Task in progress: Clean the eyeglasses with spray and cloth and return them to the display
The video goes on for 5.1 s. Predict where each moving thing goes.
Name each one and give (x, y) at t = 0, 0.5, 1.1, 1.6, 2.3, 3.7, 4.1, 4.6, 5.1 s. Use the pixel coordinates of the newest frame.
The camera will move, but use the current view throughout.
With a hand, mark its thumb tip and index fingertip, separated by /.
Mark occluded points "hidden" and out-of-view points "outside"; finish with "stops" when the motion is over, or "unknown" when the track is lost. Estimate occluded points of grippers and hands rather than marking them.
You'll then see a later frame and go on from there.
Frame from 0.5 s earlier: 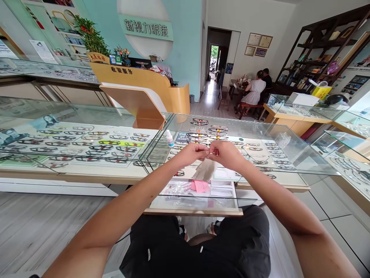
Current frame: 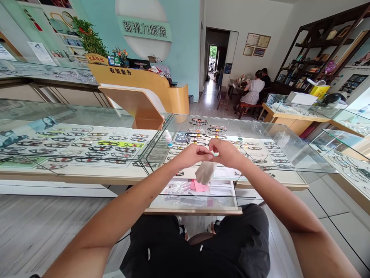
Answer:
beige cleaning cloth: (205, 171) (209, 159) (204, 162) (203, 150) (209, 153) (205, 163) (205, 165) (209, 160) (205, 161)
thin-rimmed eyeglasses: (252, 147) (252, 147) (252, 147) (252, 147) (252, 147) (244, 149) (242, 146) (222, 162) (213, 167)
left hand: (215, 159)/(211, 159) (204, 143)/(201, 148) (206, 152)/(203, 152) (204, 150)/(202, 149) (198, 150)/(198, 147) (211, 159)/(207, 159) (208, 160)/(205, 159) (199, 169)/(210, 155) (206, 160)/(205, 159)
right hand: (208, 159)/(210, 153) (212, 150)/(218, 154) (213, 152)/(215, 151) (212, 150)/(208, 146) (217, 149)/(222, 152) (248, 154)/(248, 157) (245, 151)/(244, 154) (222, 162)/(223, 165) (212, 167)/(213, 170)

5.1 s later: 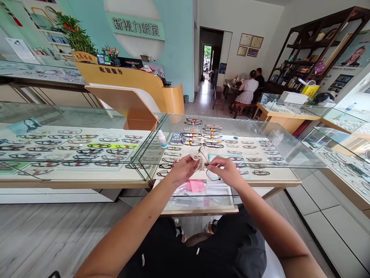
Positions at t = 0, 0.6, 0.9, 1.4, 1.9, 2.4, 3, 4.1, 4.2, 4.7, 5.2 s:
beige cleaning cloth: (199, 161) (197, 149) (198, 150) (195, 147) (196, 130) (194, 132) (193, 136) (200, 116) (201, 124) (197, 131) (195, 134)
thin-rimmed eyeglasses: (208, 167) (203, 156) (205, 156) (201, 157) (199, 145) (200, 139) (199, 142) (206, 123) (205, 132) (200, 138) (200, 139)
left hand: (200, 159)/(200, 159) (204, 150)/(202, 147) (205, 152)/(203, 148) (199, 146)/(199, 142) (198, 127)/(201, 132) (198, 130)/(197, 131) (198, 138)/(197, 137) (205, 121)/(206, 117) (206, 127)/(205, 124) (202, 132)/(201, 131) (200, 135)/(199, 132)
right hand: (207, 167)/(208, 170) (202, 151)/(209, 150) (204, 143)/(209, 146) (201, 155)/(201, 159) (199, 143)/(201, 148) (198, 138)/(201, 143) (197, 144)/(201, 149) (206, 125)/(207, 134) (204, 131)/(206, 138) (200, 138)/(202, 142) (200, 138)/(202, 144)

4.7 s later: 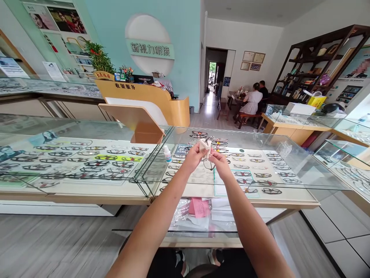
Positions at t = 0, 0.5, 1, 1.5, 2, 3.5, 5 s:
beige cleaning cloth: (204, 148) (202, 151) (202, 151) (215, 160) (209, 160) stops
thin-rimmed eyeglasses: (208, 155) (207, 156) (209, 157) (216, 156) stops
left hand: (209, 149)/(208, 148) (207, 152)/(206, 148) (199, 144)/(202, 145) (212, 156)/(217, 159) (214, 158)/(214, 158) (215, 157)/(217, 161) (215, 159)/(216, 161)

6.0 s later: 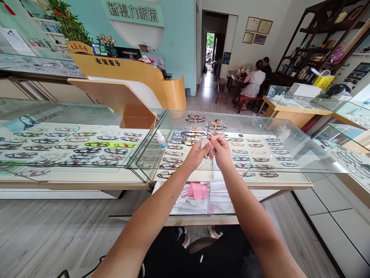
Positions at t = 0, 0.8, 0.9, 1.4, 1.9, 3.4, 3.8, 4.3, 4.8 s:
beige cleaning cloth: (206, 145) (207, 147) (207, 146) (207, 148) (206, 154) (200, 159) stops
thin-rimmed eyeglasses: (213, 141) (214, 141) (215, 141) (227, 135) (242, 147) (224, 29) (230, 49) (231, 64) (225, 72)
left hand: (212, 143)/(214, 146) (212, 143)/(213, 148) (214, 146)/(213, 149) (205, 136)/(210, 144) (213, 157)/(207, 151) unknown
right hand: (212, 136)/(210, 142) (214, 136)/(213, 141) (214, 136)/(213, 142) (226, 133)/(223, 141) (245, 147)/(245, 152) (309, 78)/(358, 2) (277, 87)/(309, 35) (267, 99)/(292, 52) (253, 103)/(280, 60)

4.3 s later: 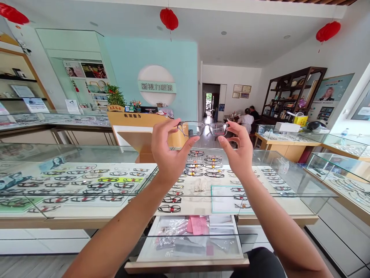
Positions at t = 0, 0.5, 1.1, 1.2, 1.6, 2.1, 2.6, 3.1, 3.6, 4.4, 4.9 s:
thin-rimmed eyeglasses: (203, 129) (203, 130) (204, 137) (204, 138) (204, 137) (205, 134) (206, 136) (206, 137) (201, 156) (200, 166) (200, 166)
left hand: (199, 138)/(181, 120) (199, 140)/(181, 123) (197, 141)/(183, 131) (199, 142)/(185, 131) (199, 141)/(187, 132) (198, 140)/(186, 130) (201, 143)/(187, 130) (199, 145)/(186, 132) (195, 161)/(186, 153) (195, 170)/(188, 162) (195, 170)/(188, 161)
right hand: (220, 138)/(226, 122) (217, 139)/(225, 124) (216, 142)/(223, 132) (217, 143)/(223, 134) (217, 142)/(224, 134) (215, 141)/(223, 130) (217, 142)/(224, 129) (217, 144)/(225, 131) (218, 154)/(215, 151) (212, 163)/(209, 162) (212, 164)/(209, 164)

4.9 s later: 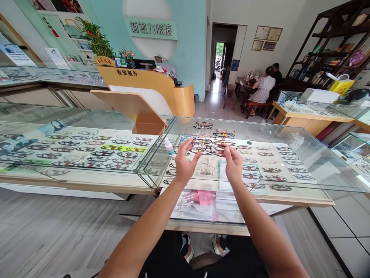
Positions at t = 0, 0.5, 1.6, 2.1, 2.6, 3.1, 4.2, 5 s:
thin-rimmed eyeglasses: (208, 148) (210, 148) (203, 149) (204, 125) (204, 124) (205, 125) hidden (206, 124)
black-framed eyeglasses: (203, 125) (203, 125) (203, 125) (203, 125) (203, 125) (203, 125) (208, 123) (214, 146)
left hand: (201, 153)/(192, 140) (202, 153)/(193, 141) (202, 150)/(199, 154) (202, 128)/(200, 129) (202, 129)/(200, 127) (201, 132)/(201, 131) (208, 124)/(206, 125) (215, 148)/(212, 150)
right hand: (226, 147)/(220, 145) (226, 147)/(219, 146) (209, 161)/(205, 152) (204, 163)/(209, 173) (204, 163)/(213, 172) (203, 163)/(212, 172) (203, 162)/(211, 171) (220, 155)/(220, 158)

